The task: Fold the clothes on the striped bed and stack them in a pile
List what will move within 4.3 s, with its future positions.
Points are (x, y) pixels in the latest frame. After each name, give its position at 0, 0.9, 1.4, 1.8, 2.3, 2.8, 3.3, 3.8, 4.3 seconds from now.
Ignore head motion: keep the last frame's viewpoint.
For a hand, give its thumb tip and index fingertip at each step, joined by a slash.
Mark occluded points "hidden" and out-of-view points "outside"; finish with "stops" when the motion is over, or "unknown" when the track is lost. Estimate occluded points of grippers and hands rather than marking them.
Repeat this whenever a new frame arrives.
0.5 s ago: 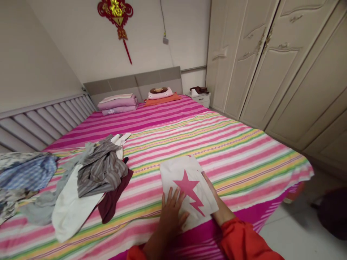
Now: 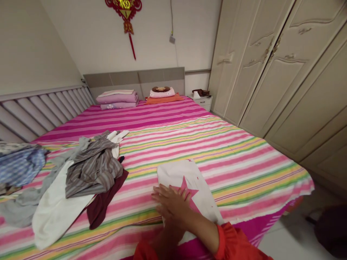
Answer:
left hand: (188, 203)/(190, 196) (180, 192)/(185, 184) (177, 168)/(176, 161) (178, 182)/(179, 173) (198, 236)/(204, 218) outside/(206, 238) (172, 177)/(174, 170) (170, 173)/(171, 166) (179, 171)/(180, 167)
right hand: (159, 206)/(153, 194) (183, 165)/(181, 158) (182, 171)/(182, 164) (184, 169)/(182, 164) (161, 188)/(158, 178) (172, 164)/(171, 159) (171, 185)/(170, 174) (177, 165)/(178, 158) (192, 181)/(195, 169)

